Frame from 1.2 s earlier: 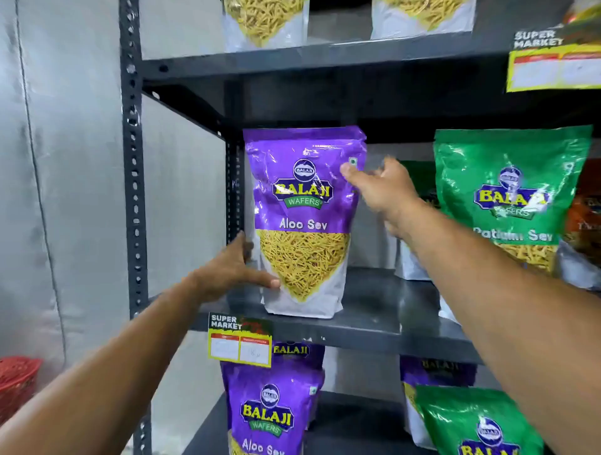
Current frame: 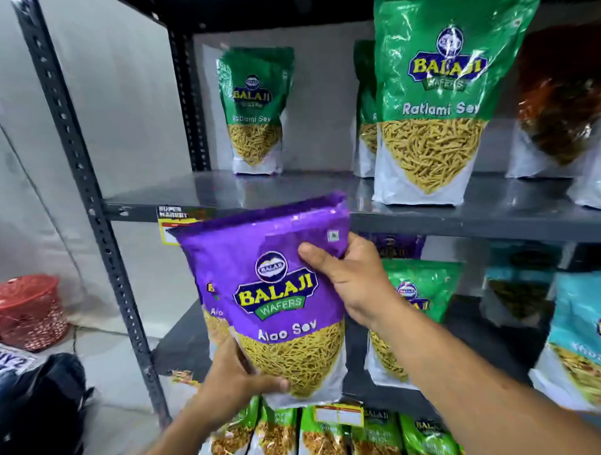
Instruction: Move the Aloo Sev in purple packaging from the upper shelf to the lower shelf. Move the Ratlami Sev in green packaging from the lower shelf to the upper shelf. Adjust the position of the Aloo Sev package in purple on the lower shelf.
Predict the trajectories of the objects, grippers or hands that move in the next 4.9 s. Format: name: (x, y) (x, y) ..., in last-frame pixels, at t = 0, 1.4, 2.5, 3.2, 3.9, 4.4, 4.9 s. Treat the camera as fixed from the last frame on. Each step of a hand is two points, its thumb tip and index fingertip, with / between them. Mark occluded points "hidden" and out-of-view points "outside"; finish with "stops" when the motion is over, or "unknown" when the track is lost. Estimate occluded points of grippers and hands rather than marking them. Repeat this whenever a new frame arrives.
purple Balaji Aloo Sev packet: (280, 308) (312, 313) (312, 313) (312, 313) (312, 313) (316, 323) (377, 321)
green Balaji Ratlami Sev packet: (415, 314) (402, 324) (478, 233) (299, 105) stops
left hand: (292, 404)/(275, 344) (390, 381)/(388, 353) (459, 404)/(414, 315) (292, 202)/(284, 183) (252, 302)/(244, 276) (302, 380)/(288, 359) (365, 376)/(352, 356)
right hand: (299, 256)/(301, 247) (422, 301)/(426, 288) (591, 153)/(573, 134) (336, 42)/(360, 44) (334, 251)/(338, 222) (334, 300)/(338, 291) (400, 297)/(398, 290)

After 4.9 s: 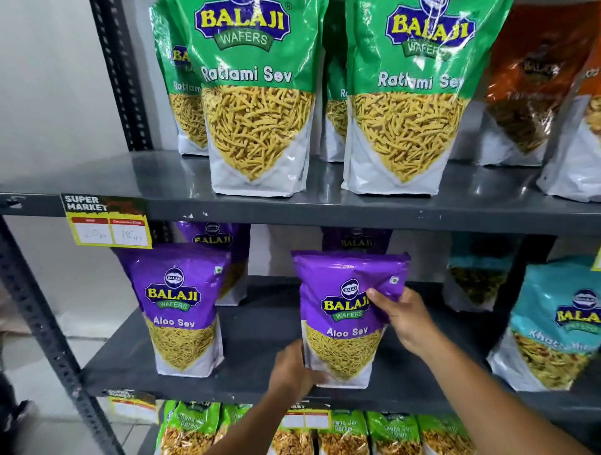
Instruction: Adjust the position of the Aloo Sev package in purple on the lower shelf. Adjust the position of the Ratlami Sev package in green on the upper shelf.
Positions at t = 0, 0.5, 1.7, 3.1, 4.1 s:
purple Balaji Aloo Sev packet: (346, 320) (371, 318) (374, 325) stops
green Balaji Ratlami Sev packet: (255, 77) (255, 77) (255, 77) (153, 69) (149, 70)
left hand: (333, 379)/(319, 357) (360, 380)/(347, 361) (220, 175)/(169, 107) (130, 171)/(137, 135) (285, 387)/(281, 339)
right hand: (370, 294)/(368, 286) (396, 293)/(390, 285) (415, 191)/(450, 136) (180, 21)/(204, 48) (430, 327)/(430, 314)

